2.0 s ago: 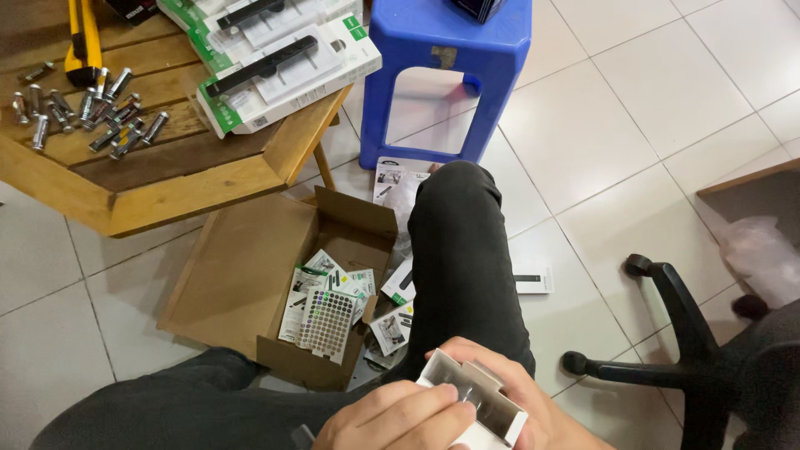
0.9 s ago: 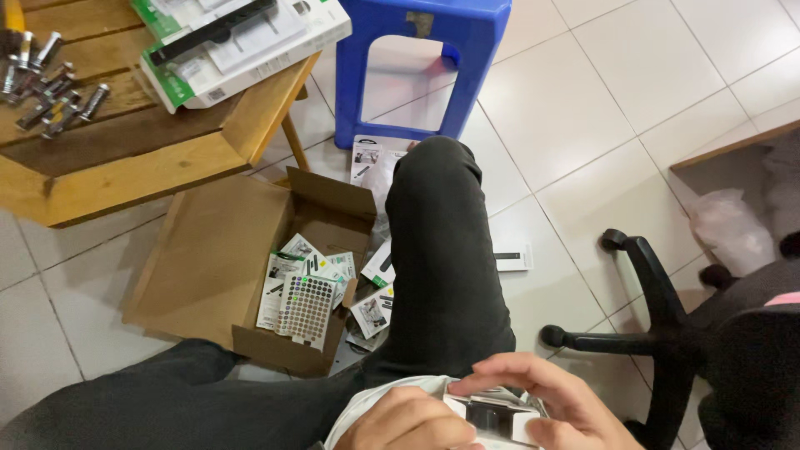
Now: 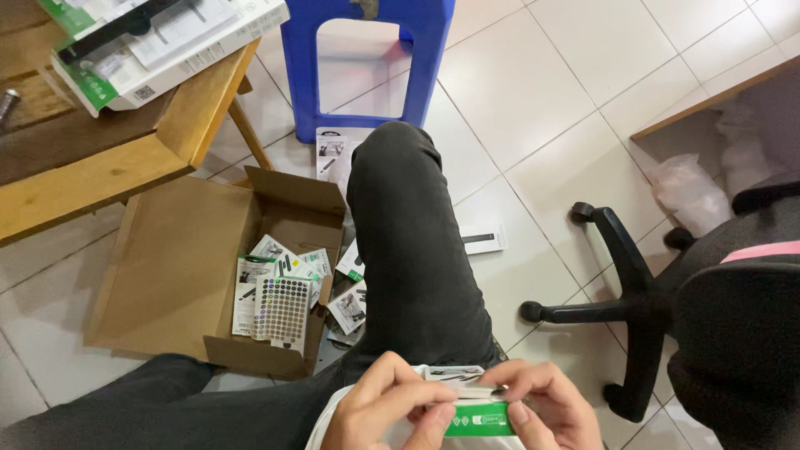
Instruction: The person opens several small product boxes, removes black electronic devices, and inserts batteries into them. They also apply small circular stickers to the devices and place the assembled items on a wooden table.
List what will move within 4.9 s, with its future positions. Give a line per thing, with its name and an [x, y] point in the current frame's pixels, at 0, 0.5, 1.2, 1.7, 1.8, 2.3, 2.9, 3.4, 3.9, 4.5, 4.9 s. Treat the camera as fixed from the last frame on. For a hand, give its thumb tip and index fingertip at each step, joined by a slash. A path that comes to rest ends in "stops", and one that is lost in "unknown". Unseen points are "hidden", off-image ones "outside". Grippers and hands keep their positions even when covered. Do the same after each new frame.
white and green laser pointer box: [472, 419] [454, 388] [459, 390] [463, 396] [463, 398] [459, 404] [462, 404] [459, 406] [456, 393] [456, 365] [469, 255]
left hand: [445, 411]/[445, 397] [442, 379]/[438, 369] [450, 363]/[449, 379] [454, 368]/[456, 384] [453, 367]/[457, 384] [440, 355]/[437, 362] [445, 374]/[450, 372] [447, 388]/[450, 377] [453, 417]/[431, 366] [445, 376]/[447, 365] [440, 314]/[414, 284]
right hand: [513, 400]/[512, 392] [467, 386]/[482, 370] [477, 379]/[458, 377] [468, 386]/[463, 382] [467, 387]/[464, 383] [474, 401]/[478, 387] [479, 406]/[499, 375] [476, 409]/[495, 377] [476, 397]/[496, 357] [476, 366]/[458, 325] [504, 218]/[508, 208]

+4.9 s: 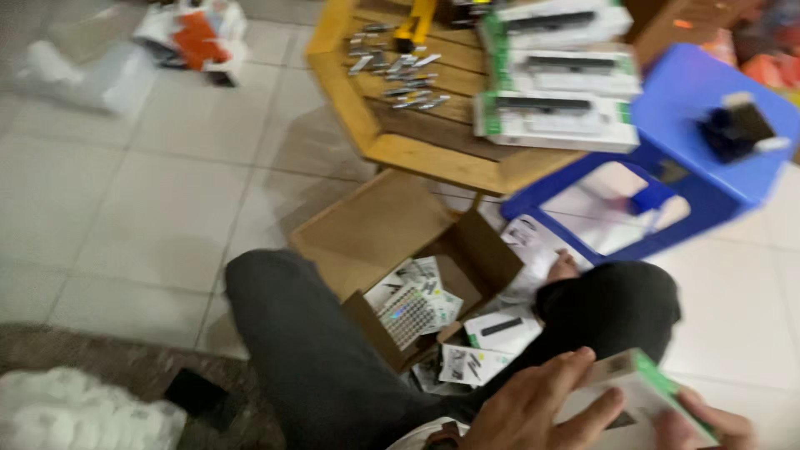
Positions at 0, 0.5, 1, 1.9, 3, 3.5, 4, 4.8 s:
white and green laser pointer box: [631, 406] [175, 280] hidden hidden hidden hidden hidden hidden
white and green laser pointer box: [556, 124] [556, 124] [556, 124] [550, 225] [589, 431] [605, 441] outside outside
black laser pointer in clear tray: [546, 110] [546, 110] [546, 110] [542, 205] [571, 395] [572, 358] [579, 415] [603, 400]
left hand: [599, 432]/[612, 389] [206, 271]/[139, 260] [254, 178]/[230, 151] [520, 212]/[487, 187] [543, 400]/[544, 369] [525, 362]/[537, 341] [478, 422]/[493, 401] [523, 439]/[513, 391]
right hand: [669, 403]/[677, 398] [501, 301]/[509, 251] [641, 148]/[647, 153] [586, 311]/[585, 282] [580, 422]/[590, 391] [611, 418]/[613, 387] outside outside

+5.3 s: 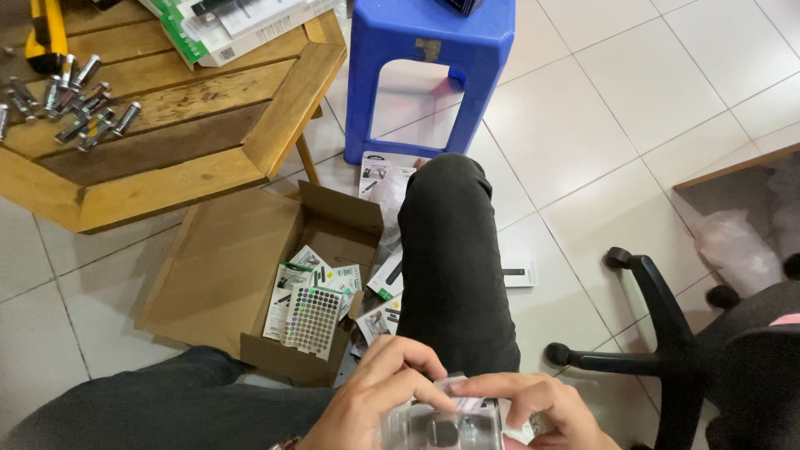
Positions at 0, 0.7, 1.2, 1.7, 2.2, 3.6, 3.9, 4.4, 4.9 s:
white and green laser pointer box: [481, 426] [465, 378] [458, 384] [463, 390] [464, 421] [468, 434] [479, 439] [477, 443] [474, 437]
black laser pointer in clear tray: [440, 423] [443, 387] [438, 393] [444, 398] [455, 431] [465, 423] hidden hidden hidden
small silver and black battery: [126, 119] [138, 121] [229, 179] [278, 241] [408, 428] hidden hidden hidden hidden
left hand: [442, 435]/[436, 411] [152, 122]/[129, 110] [233, 186]/[234, 170] [286, 242]/[292, 231] [398, 433]/[404, 410] outside/[446, 449] outside/[448, 431] [449, 442]/[444, 422] [453, 427]/[453, 398]
right hand: [500, 438]/[516, 411] [496, 387]/[481, 382] [525, 390]/[496, 388] [523, 401]/[503, 394] [518, 429]/[505, 415] [508, 418]/[507, 397] [530, 444]/[522, 421] [515, 440]/[511, 428] [500, 433]/[522, 423]

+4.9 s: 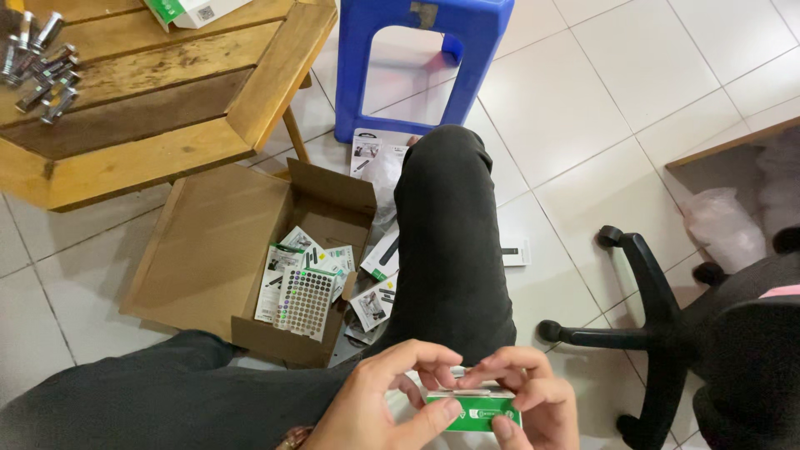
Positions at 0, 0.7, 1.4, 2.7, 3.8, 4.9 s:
white and green laser pointer box: [472, 414] [471, 411] [467, 416] [473, 425] [105, 353] hidden
left hand: [453, 405]/[452, 377] [462, 385]/[460, 392] [463, 380]/[461, 392] [467, 408]/[470, 403] [271, 339]/[182, 317] [275, 30]/outside
right hand: [498, 409]/[520, 399] [483, 404]/[477, 396] [484, 411]/[483, 402] [501, 431]/[515, 369] [412, 237]/[384, 177] [367, 266]/[362, 245]

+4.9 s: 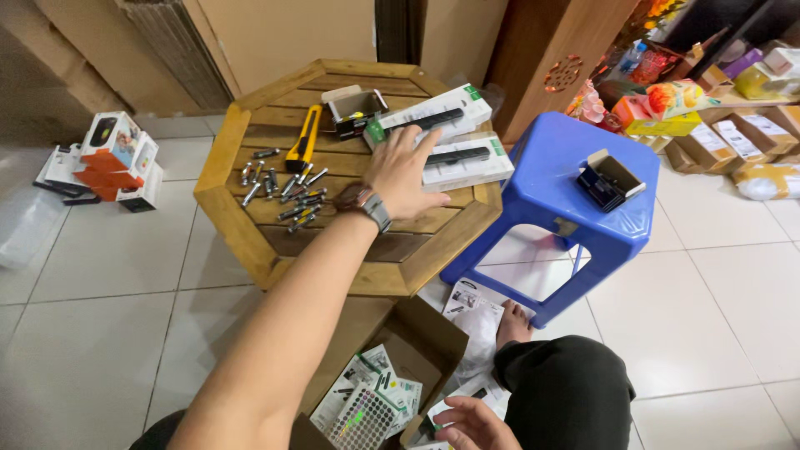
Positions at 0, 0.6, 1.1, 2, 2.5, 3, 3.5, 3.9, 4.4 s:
white and green laser pointer box: hidden hidden hidden outside [208, 449] outside [104, 442] outside [35, 387]
white and green laser pointer box: [460, 164] [453, 169] [473, 238] [404, 227] [391, 232] stops
black laser pointer in clear tray: [455, 157] [451, 165] [461, 229] [394, 221] [382, 226] stops
left hand: [443, 202]/[437, 131] [444, 205]/[422, 156] [438, 277]/[443, 204] [411, 256]/[354, 176] outside [116, 388]/[64, 373] outside/[112, 404] [83, 386]/outside [137, 388]/[19, 409]
right hand: [439, 416]/[439, 390] [446, 414]/[446, 386] [506, 383]/[474, 372] [487, 316]/[473, 312] [485, 299]/[486, 272] [453, 403]/[448, 376] [438, 418]/[425, 393] [433, 425]/[423, 404] [445, 420]/[435, 402]

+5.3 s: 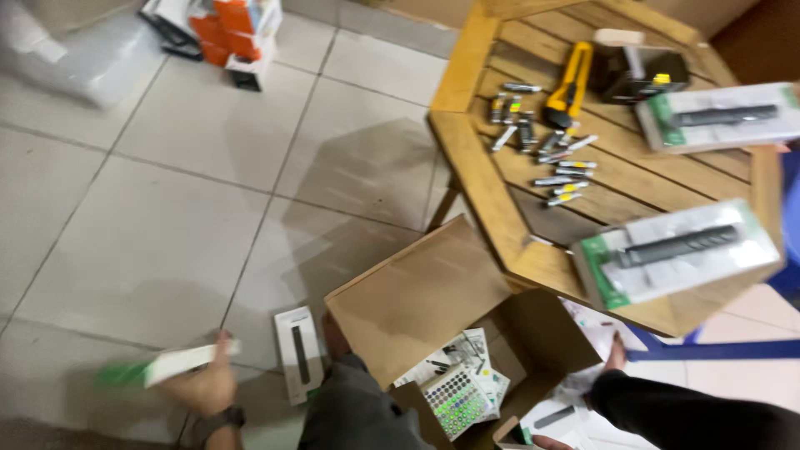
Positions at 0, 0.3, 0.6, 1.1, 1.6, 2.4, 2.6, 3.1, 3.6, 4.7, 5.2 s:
white and green laser pointer box: [169, 365] [57, 391] [152, 349] [118, 356] [132, 350] [235, 400] [283, 422] hidden hidden hidden hidden
white and green laser pointer box: [678, 254] [678, 254] [678, 254] [678, 254] [678, 254] [675, 279] [662, 395] outside outside outside outside
black laser pointer in clear tray: [676, 245] [676, 245] [676, 245] [676, 245] [676, 245] [692, 275] [682, 402] outside outside outside hidden
left hand: [218, 330]/[158, 343] [111, 372]/[74, 354] [88, 354]/[162, 317] [156, 322]/[73, 372] [203, 337]/[150, 334] [311, 325]/[275, 282] outside/[544, 348] outside outside outside outside
right hand: [561, 361]/[570, 340] [518, 411]/[517, 388] [520, 418]/[519, 394] [532, 434]/[529, 405] [676, 353]/[699, 307] [661, 340]/[700, 231] [640, 449]/[705, 352] outside outside outside outside

